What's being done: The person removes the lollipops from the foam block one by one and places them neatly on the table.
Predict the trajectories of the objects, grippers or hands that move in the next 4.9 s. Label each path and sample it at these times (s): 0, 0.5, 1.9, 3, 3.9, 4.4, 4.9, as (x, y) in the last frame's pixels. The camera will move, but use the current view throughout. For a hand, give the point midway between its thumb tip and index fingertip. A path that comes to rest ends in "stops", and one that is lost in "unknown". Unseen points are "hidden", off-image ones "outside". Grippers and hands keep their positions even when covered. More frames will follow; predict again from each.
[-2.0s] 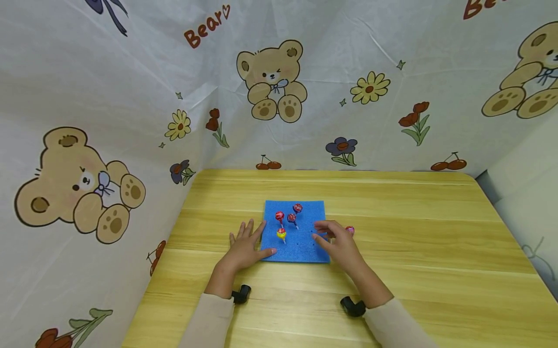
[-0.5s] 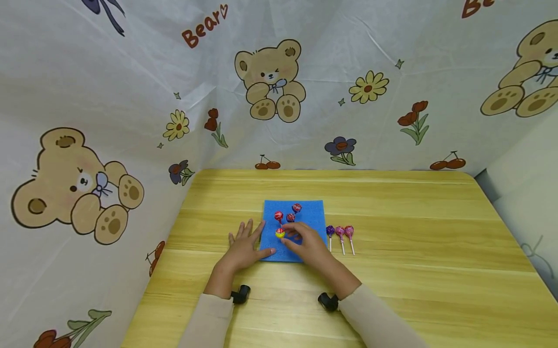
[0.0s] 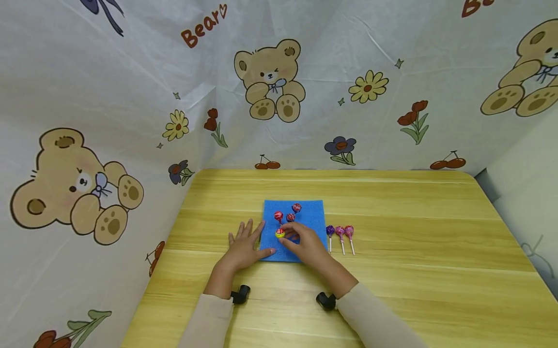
yellow lollipop: (280, 234) (281, 234) (288, 228) (315, 225) (346, 222) (356, 223) (361, 224)
right hand: (283, 236) (283, 237) (290, 231) (319, 227) (351, 225) (360, 226) (366, 224)

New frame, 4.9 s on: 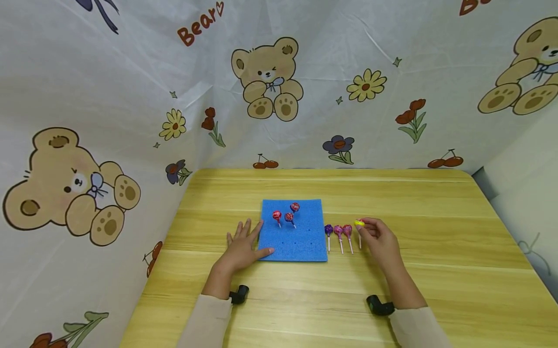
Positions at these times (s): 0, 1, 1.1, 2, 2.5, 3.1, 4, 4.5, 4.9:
right hand: (364, 223) (361, 226) (361, 227) (362, 231) (364, 228) (366, 219) (345, 221) (329, 222) (319, 223)

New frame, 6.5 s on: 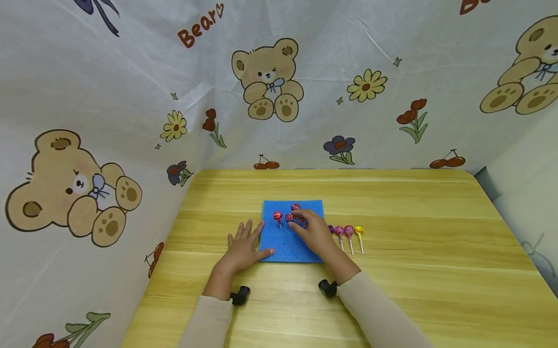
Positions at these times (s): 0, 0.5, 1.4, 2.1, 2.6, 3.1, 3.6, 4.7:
purple lollipop with red top: (289, 218) (292, 218) (297, 219) (298, 216) (304, 215) (314, 215) (331, 215) (362, 218)
right hand: (293, 219) (295, 221) (299, 221) (300, 218) (306, 217) (317, 217) (334, 216) (367, 218)

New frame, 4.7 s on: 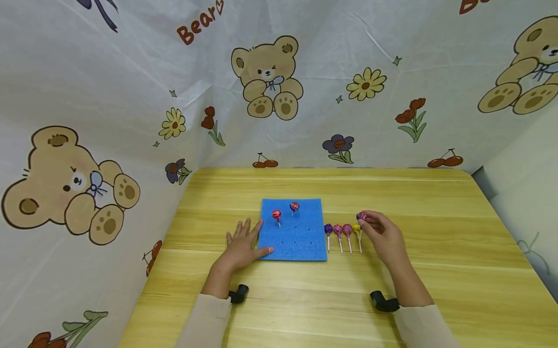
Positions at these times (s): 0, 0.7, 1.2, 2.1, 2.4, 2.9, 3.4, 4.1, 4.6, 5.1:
purple lollipop with red top: (361, 217) (370, 223) (368, 225) stops
right hand: (366, 217) (375, 223) (374, 226) (372, 230) (372, 231) (374, 230) (380, 221) (372, 218) (353, 218) (332, 220)

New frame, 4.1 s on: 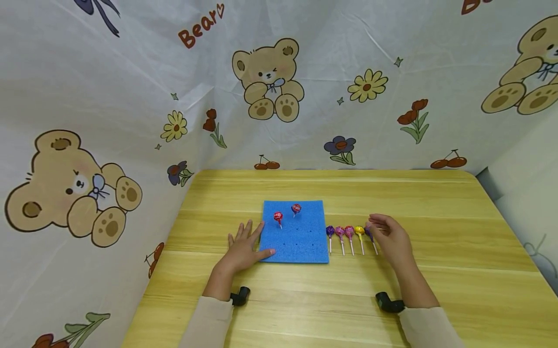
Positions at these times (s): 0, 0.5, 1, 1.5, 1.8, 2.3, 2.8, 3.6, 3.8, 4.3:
right hand: (374, 220) (355, 220) (334, 222) (314, 222) (302, 222) (288, 220) (281, 218) stops

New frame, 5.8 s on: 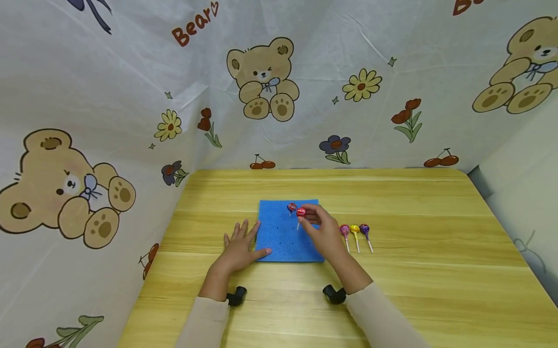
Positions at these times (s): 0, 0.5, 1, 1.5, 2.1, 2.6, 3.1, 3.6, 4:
red lollipop: (301, 213) (326, 212) (345, 213) (368, 214) (375, 219) (375, 222) (375, 226) stops
right hand: (303, 214) (329, 212) (350, 213) (372, 214) (380, 218) (379, 221) (378, 226) stops

